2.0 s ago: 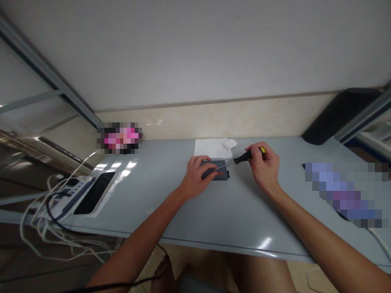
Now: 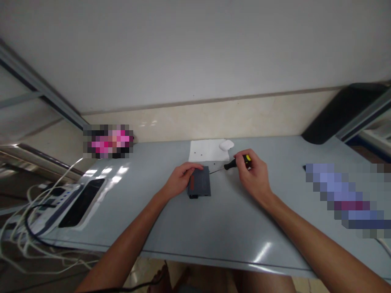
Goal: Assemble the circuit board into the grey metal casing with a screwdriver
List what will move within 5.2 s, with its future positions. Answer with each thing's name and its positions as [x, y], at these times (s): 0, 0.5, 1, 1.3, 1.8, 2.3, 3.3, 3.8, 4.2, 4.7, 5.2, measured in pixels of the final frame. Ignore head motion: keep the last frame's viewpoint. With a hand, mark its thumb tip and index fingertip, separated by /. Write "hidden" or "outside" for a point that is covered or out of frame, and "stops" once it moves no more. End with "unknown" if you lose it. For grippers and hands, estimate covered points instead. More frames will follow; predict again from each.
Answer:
black and yellow screwdriver: [232, 164] [235, 160] [237, 155] [236, 157] [235, 156] [239, 154] [240, 180] [258, 171] [227, 175] [230, 171] [240, 163]
grey metal casing: [200, 181] [200, 182] [208, 188] [209, 191] [209, 191] [209, 191] [213, 192] [222, 190] [221, 188] [227, 184] [233, 176]
green circuit board on metal tray: hidden hidden hidden hidden hidden hidden hidden hidden [202, 187] [200, 183] [199, 176]
left hand: [194, 169]/[203, 170] [194, 169]/[203, 171] [199, 177]/[199, 177] [195, 166]/[195, 174] [208, 167]/[209, 167] [198, 155]/[199, 155] [217, 203]/[218, 179] [226, 203]/[224, 177] [216, 208]/[216, 171] [201, 197]/[201, 168] [193, 186]/[191, 162]
right hand: [237, 155]/[235, 160] [242, 151]/[239, 156] [246, 147]/[242, 151] [242, 148]/[240, 152] [243, 146]/[240, 151] [249, 143]/[245, 148] [241, 164]/[243, 173] [277, 154]/[265, 164] [232, 168]/[230, 171] [234, 159]/[234, 164] [247, 147]/[244, 155]

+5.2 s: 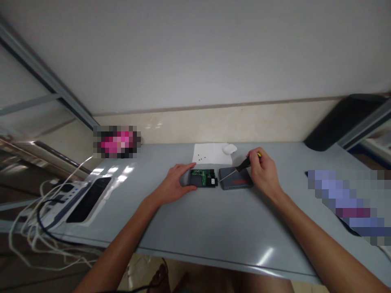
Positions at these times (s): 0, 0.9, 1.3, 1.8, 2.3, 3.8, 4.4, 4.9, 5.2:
black and yellow screwdriver: [243, 166] [228, 171] [228, 172] [219, 158] [224, 158] [222, 159] [226, 156] stops
left hand: [196, 187]/[195, 164] [209, 186]/[212, 172] [209, 186]/[211, 173] [210, 185]/[210, 175] [210, 185]/[210, 178] [210, 185]/[210, 178] [211, 184]/[213, 178] stops
right hand: [250, 151]/[247, 159] [233, 167]/[233, 168] [232, 168]/[231, 170] [223, 151]/[216, 145] [227, 154]/[222, 147] [226, 157]/[226, 155] [229, 154]/[225, 147] [230, 154]/[230, 153] [232, 153]/[229, 146]

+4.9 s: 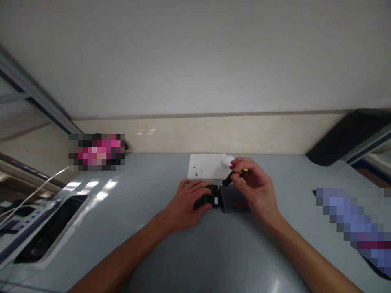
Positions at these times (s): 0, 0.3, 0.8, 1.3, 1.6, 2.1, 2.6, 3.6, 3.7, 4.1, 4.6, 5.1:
right hand: [234, 174]/[234, 172] [236, 172]/[232, 163] [236, 171]/[232, 164] [234, 172]/[234, 168] [236, 172]/[232, 164] [232, 174]/[234, 169] [235, 173]/[233, 162] [231, 175]/[233, 166] [234, 174]/[232, 163] [235, 173]/[231, 163] [229, 176]/[230, 167] [229, 177]/[226, 165]

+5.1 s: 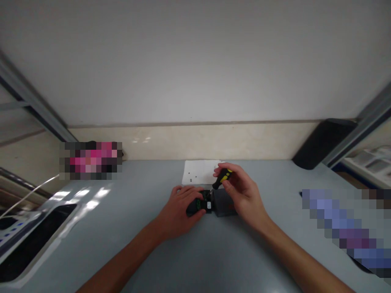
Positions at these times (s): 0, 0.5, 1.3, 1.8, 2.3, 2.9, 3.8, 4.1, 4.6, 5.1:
black and yellow screwdriver: [221, 179] [219, 180] [221, 180] [218, 184] [220, 184] [219, 184] [212, 178] [215, 177] [216, 180] [218, 182]
right hand: [220, 180]/[218, 168] [219, 181]/[218, 174] [221, 182]/[218, 173] [219, 184]/[216, 175] [221, 184]/[217, 175] [220, 185]/[216, 176] [210, 174]/[207, 171] [219, 173]/[214, 165] [221, 176]/[215, 170] [218, 177]/[219, 178]

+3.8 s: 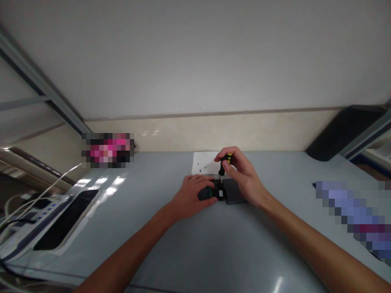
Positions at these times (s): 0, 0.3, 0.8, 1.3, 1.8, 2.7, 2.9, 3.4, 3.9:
black and yellow screwdriver: [224, 166] [226, 166] [228, 168] [229, 170] [229, 168] [232, 169] [231, 172] [232, 167] [232, 166]
right hand: [221, 162]/[218, 160] [230, 162]/[225, 154] [233, 164]/[227, 159] [229, 165]/[230, 167] [231, 163]/[230, 159] [241, 166]/[234, 154] [231, 168]/[230, 165] [235, 160]/[231, 156] [236, 162]/[232, 155]

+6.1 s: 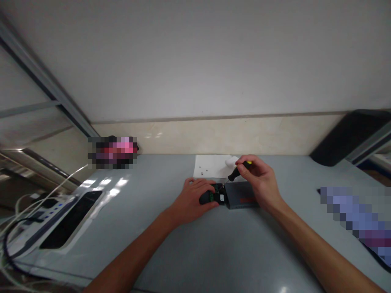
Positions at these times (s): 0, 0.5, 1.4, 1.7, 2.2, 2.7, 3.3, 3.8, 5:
right hand: [237, 165]/[237, 164] [242, 163]/[241, 163] [233, 169]/[235, 164] [237, 166]/[238, 167] [235, 167]/[236, 159] [240, 163]/[237, 157] [231, 171]/[235, 162] stops

